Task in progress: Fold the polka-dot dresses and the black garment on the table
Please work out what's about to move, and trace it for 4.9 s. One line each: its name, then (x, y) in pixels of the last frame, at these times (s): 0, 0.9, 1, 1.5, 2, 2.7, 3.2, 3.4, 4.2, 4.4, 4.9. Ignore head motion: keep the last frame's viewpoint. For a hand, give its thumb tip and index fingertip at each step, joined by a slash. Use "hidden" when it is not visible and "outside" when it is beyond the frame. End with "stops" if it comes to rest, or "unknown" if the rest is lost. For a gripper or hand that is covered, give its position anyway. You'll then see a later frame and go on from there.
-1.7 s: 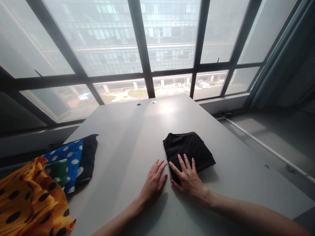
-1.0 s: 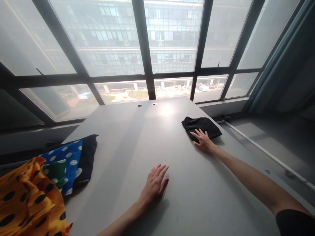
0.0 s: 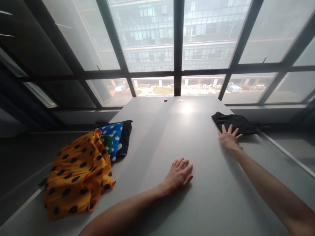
yellow dress with black polka dots: (79, 174) (79, 174) (77, 175) (75, 174) (87, 169) (158, 157) (175, 151) (178, 146) (177, 155) (179, 153) (183, 152)
left hand: (192, 177)/(192, 167) (108, 168)/(92, 156) (109, 170)/(90, 158) (92, 175)/(94, 164) (91, 169)/(96, 162) (177, 146)/(181, 150) (163, 129)/(168, 130) (145, 129)/(147, 127) (146, 145)/(152, 136) (175, 165)/(175, 157) (168, 155)/(170, 152)
right hand: (219, 131)/(222, 126) (154, 169)/(149, 164) (154, 170)/(149, 165) (154, 169)/(149, 164) (151, 170)/(146, 164) (175, 134)/(167, 138) (191, 140)/(188, 139) (203, 141)/(200, 138) (202, 143)/(199, 144) (202, 143)/(198, 144) (200, 145)/(198, 146)

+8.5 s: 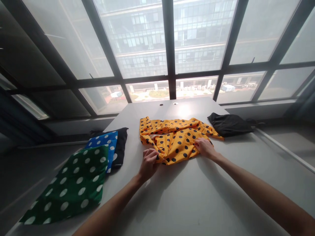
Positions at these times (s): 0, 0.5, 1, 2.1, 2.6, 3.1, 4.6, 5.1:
yellow dress with black polka dots: (176, 139) (174, 148) (180, 159) (178, 154) (176, 135) (180, 144) (178, 166) (177, 171)
left hand: (162, 158)/(162, 161) (161, 144)/(160, 147) (167, 160)/(170, 154) (167, 127)/(165, 125) (178, 138)/(178, 132) (141, 158)/(143, 163) (170, 150)/(171, 142) (164, 138)/(166, 136)
right hand: (196, 145)/(196, 147) (190, 139)/(188, 138) (224, 212)/(215, 212) unknown

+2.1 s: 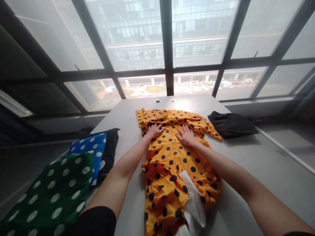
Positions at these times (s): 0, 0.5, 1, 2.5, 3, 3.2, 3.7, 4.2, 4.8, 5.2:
yellow dress with black polka dots: (176, 157) (175, 137) (180, 150) (177, 174) (176, 178) (175, 170) (173, 162) (171, 165) (173, 169) (171, 170)
left hand: (164, 128)/(162, 125) (176, 141)/(177, 133) (134, 168)/(136, 174) (168, 155)/(169, 145) (161, 142)/(164, 138) (166, 131)/(167, 127) (160, 124)/(154, 122) (157, 126)/(154, 123) (176, 150)/(177, 141) (173, 151)/(171, 141)

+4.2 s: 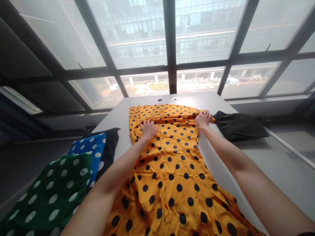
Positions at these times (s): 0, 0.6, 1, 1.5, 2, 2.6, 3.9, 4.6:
yellow dress with black polka dots: (171, 167) (174, 172) (172, 173) (176, 150) (175, 156) (180, 167) (203, 189) (199, 157)
left hand: (158, 127)/(155, 123) (177, 153)/(178, 143) (174, 153)/(172, 143) (168, 124)/(171, 120) (158, 196)/(166, 179) (128, 194)/(127, 177) (225, 162)/(218, 148) (189, 220)/(187, 183)
right hand: (197, 116)/(200, 113) (188, 142)/(190, 134) (176, 156)/(176, 145) (180, 122)/(179, 118) (202, 182)/(195, 169) (247, 178)/(249, 170) (213, 212)/(200, 170) (242, 191)/(238, 176)

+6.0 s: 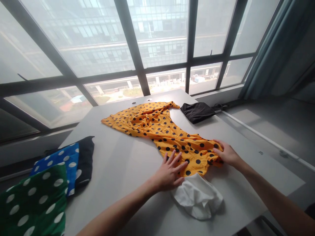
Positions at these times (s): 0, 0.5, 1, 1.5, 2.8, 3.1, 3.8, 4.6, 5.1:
yellow dress with black polka dots: (170, 136) (171, 143) (171, 140) (177, 138) (181, 148) (180, 154) (183, 152) (190, 145) (190, 146)
left hand: (183, 179)/(188, 163) (192, 194)/(195, 172) (147, 139)/(154, 128) (148, 144)/(153, 142) (95, 206)/(108, 183) unknown
right hand: (213, 148)/(211, 140) (219, 147)/(213, 142) (180, 184)/(173, 167) (224, 182)/(211, 174) (235, 156)/(231, 142) (236, 157)/(234, 141) (192, 163)/(187, 148) (193, 133)/(195, 134) (194, 134)/(196, 134)

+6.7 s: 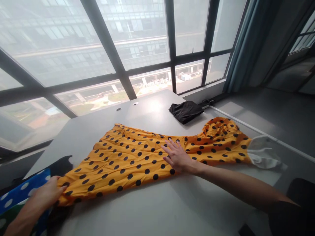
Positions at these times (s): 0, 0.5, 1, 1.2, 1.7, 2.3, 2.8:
yellow dress with black polka dots: (160, 154) (156, 160) (169, 159) (170, 159) (169, 159) (169, 157) (169, 156)
right hand: (162, 159)/(161, 148) (170, 154)/(169, 143) (189, 148)/(189, 139) (190, 149)/(190, 139) (177, 147)/(178, 137) (171, 148)/(174, 139) (208, 145)/(203, 135)

